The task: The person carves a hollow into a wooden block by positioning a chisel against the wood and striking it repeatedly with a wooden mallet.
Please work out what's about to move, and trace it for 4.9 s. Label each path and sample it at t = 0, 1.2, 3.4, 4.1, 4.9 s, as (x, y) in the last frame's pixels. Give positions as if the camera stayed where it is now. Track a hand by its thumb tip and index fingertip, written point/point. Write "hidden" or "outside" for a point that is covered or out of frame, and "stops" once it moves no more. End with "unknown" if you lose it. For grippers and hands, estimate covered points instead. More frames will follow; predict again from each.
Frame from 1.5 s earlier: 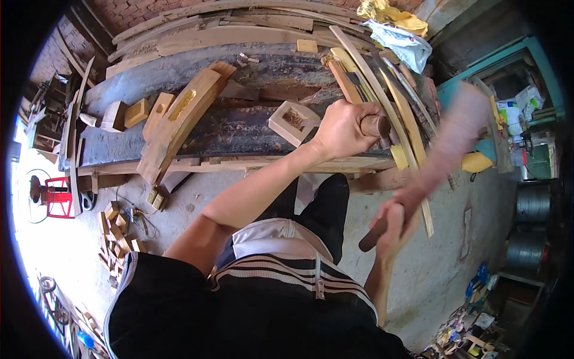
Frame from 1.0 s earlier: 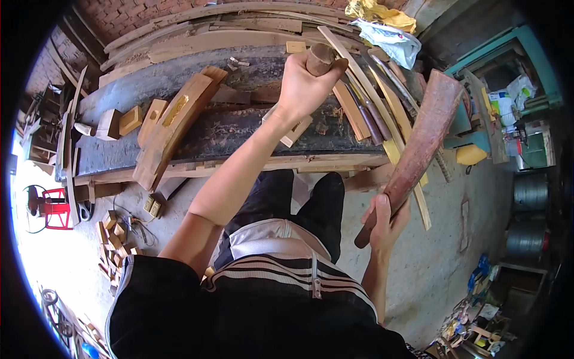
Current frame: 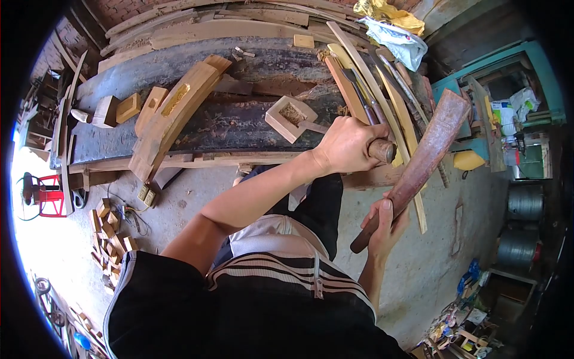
wooden-handled chisel: (379, 149) (370, 134) (382, 136) (375, 131) (345, 91)
club-shaped wooden mallet: (419, 169) (448, 174) (407, 163) (460, 163) (392, 156)
left hand: (378, 153)/(382, 139) (374, 136)/(365, 131) (382, 140)/(385, 126) (376, 135)/(377, 124) (357, 99)/(357, 99)
right hand: (391, 200)/(386, 193) (397, 215)/(406, 198) (383, 194)/(381, 188) (404, 204)/(405, 189) (368, 198)/(380, 184)

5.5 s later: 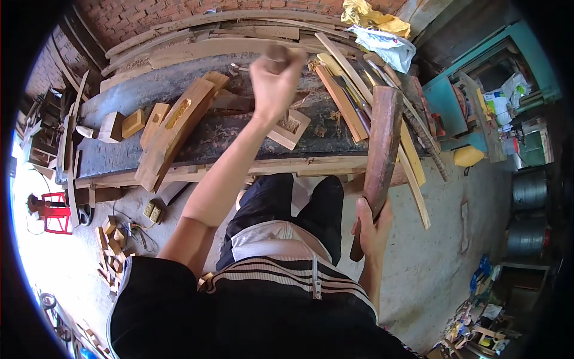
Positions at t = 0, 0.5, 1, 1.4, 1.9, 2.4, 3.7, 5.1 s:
wooden-handled chisel: (276, 60) (365, 148) (362, 142) (309, 64) (359, 122) (365, 124) (357, 118) (352, 101)
club-shaped wooden mallet: (379, 166) (439, 172) (447, 174) (425, 168) (412, 174) (402, 160) (387, 130) (399, 158)
left hand: (300, 56)/(295, 69) (363, 150)/(363, 141) (360, 141)/(362, 135) (334, 75)/(328, 82) (367, 121)/(356, 120) (366, 128)/(367, 114) (363, 122)/(361, 111) (362, 103)/(354, 100)
right hand: (360, 199)/(367, 191) (395, 201)/(396, 192) (378, 201)/(385, 188) (384, 200)/(392, 186) (393, 195)/(396, 187) (383, 183)/(387, 174) (385, 162)/(389, 152) (385, 176)/(385, 172)

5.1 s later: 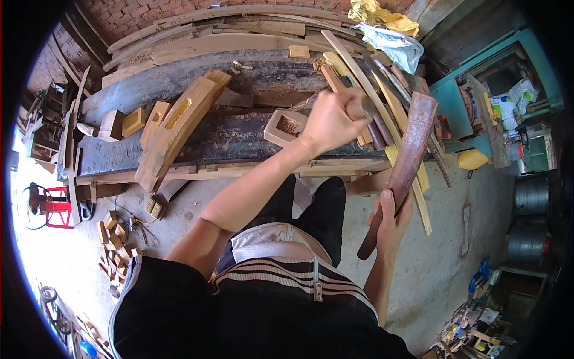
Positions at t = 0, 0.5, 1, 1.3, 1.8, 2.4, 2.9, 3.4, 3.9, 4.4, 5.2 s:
wooden-handled chisel: (358, 108) (375, 124) (373, 122) (367, 115) (356, 119) (323, 85) (304, 62) (370, 127) (368, 124) (364, 122) (363, 119)
club-shaped wooden mallet: (404, 171) (403, 169) (399, 168) (464, 169) (380, 132) (383, 147) (392, 169) (392, 173) (393, 169) (391, 168) (465, 167)
left hand: (369, 111)/(361, 107) (372, 130)/(374, 115) (371, 126)/(372, 113) (368, 122)/(367, 111) (364, 124)/(360, 115) (335, 89)/(335, 93) (327, 62)/(319, 77) (368, 127)/(366, 119) (368, 125)/(367, 116) (364, 122)/(362, 115) (365, 122)/(361, 114)
right hand: (389, 189)/(390, 183) (384, 189)/(389, 181) (382, 190)/(386, 182) (419, 182)/(419, 168) (377, 170)/(386, 157) (367, 179)/(381, 166) (375, 194)/(383, 185) (375, 196)/(382, 188) (374, 193)/(381, 185) (372, 191)/(379, 185) (422, 195)/(420, 173)

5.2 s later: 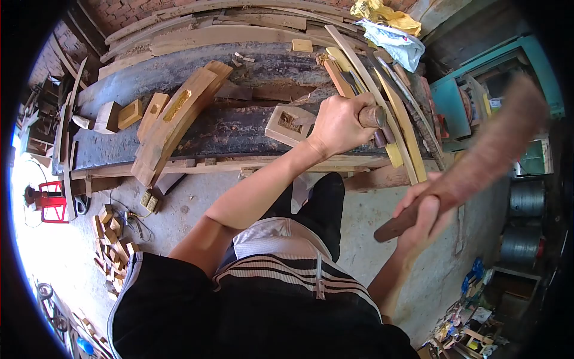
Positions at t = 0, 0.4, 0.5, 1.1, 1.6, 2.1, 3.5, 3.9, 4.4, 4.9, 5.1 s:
wooden-handled chisel: (370, 117) (363, 116) (362, 114) (327, 82) (275, 54) (361, 146) (357, 115) (368, 131) (359, 129) (324, 68) (362, 116)
club-shaped wooden mallet: (471, 171) (466, 151) (405, 137) (379, 157) (399, 186) (429, 186) (404, 175) (458, 191) (383, 149) (407, 169) (407, 174)
left hand: (371, 120)/(368, 112) (368, 118)/(363, 108) (368, 118)/(362, 109) (340, 86)/(341, 85) (307, 50)/(298, 60) (368, 146)/(363, 142) (370, 113)/(354, 117) (372, 133)/(364, 128) (365, 134)/(365, 121) (347, 72)/(340, 75) (375, 114)/(361, 116)
right hand: (429, 195)/(426, 173) (406, 180)/(416, 163) (387, 174)/(399, 156) (365, 182)/(380, 171) (383, 203)/(390, 200) (403, 214)/(404, 203) (381, 199)/(383, 192) (418, 208)/(414, 191) (367, 192)/(381, 175) (384, 195)/(384, 187) (386, 197)/(387, 189)

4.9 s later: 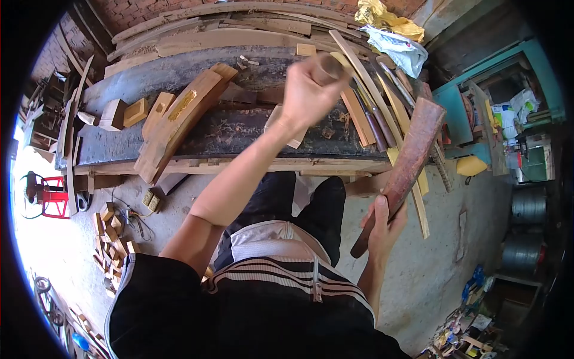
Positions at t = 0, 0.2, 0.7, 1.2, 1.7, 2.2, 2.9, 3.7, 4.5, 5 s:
wooden-handled chisel: (326, 70) (362, 118) (371, 127) (372, 129) (371, 125) (369, 124) (369, 122) (360, 117) (351, 124) (297, 66)
club-shaped wooden mallet: (406, 171) (406, 176) (404, 171) (411, 156) (404, 158) (401, 157) (397, 159) (385, 136) (376, 143) (404, 178)
left hand: (347, 75)/(341, 77) (375, 116)/(362, 118) (371, 129)/(370, 119) (375, 137)/(374, 117) (368, 128)/(367, 115) (369, 127)/(366, 117) (371, 124)/(366, 116) (367, 122)/(362, 115) (365, 126)/(359, 118) (321, 65)/(314, 76)
right hand: (383, 195)/(384, 188) (385, 198)/(387, 191) (383, 194)/(384, 188) (386, 186)/(388, 179) (381, 188)/(381, 180) (376, 188)/(378, 182) (374, 189)/(377, 182) (381, 178)/(386, 164) (357, 180)/(374, 167) (383, 202)/(391, 190)

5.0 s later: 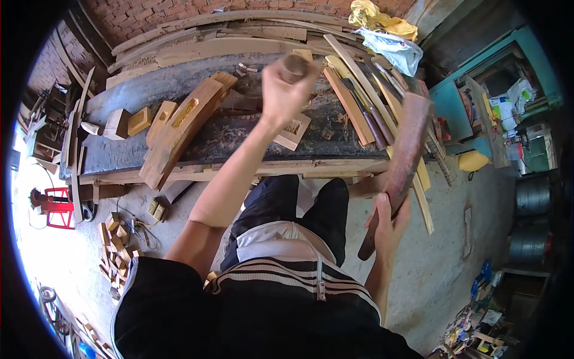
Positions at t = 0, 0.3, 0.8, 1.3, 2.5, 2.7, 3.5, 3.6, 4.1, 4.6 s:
wooden-handled chisel: (292, 69) (360, 134) (367, 142) (366, 137) (352, 132) (298, 76) (369, 146) (368, 144) (368, 140) (366, 144)
club-shaped wooden mallet: (402, 171) (412, 173) (400, 164) (398, 162) (379, 149) (393, 158) (402, 171) (401, 170) (403, 159) (414, 151)
left hand: (316, 67)/(309, 77) (366, 131)/(360, 129) (368, 141)/(366, 133) (365, 137)/(366, 128) (356, 134)/(357, 123) (321, 76)/(315, 82) (369, 148)/(368, 138) (367, 144)/(367, 136) (368, 140)/(367, 131) (361, 148)/(364, 137)
right hand: (383, 194)/(391, 183) (394, 193)/(398, 185) (385, 184)/(386, 181) (387, 183)/(387, 177) (359, 183)/(376, 168) (373, 185)/(383, 174) (387, 189)/(386, 187) (387, 188)/(385, 186) (386, 181)/(387, 178) (384, 188)/(394, 168)

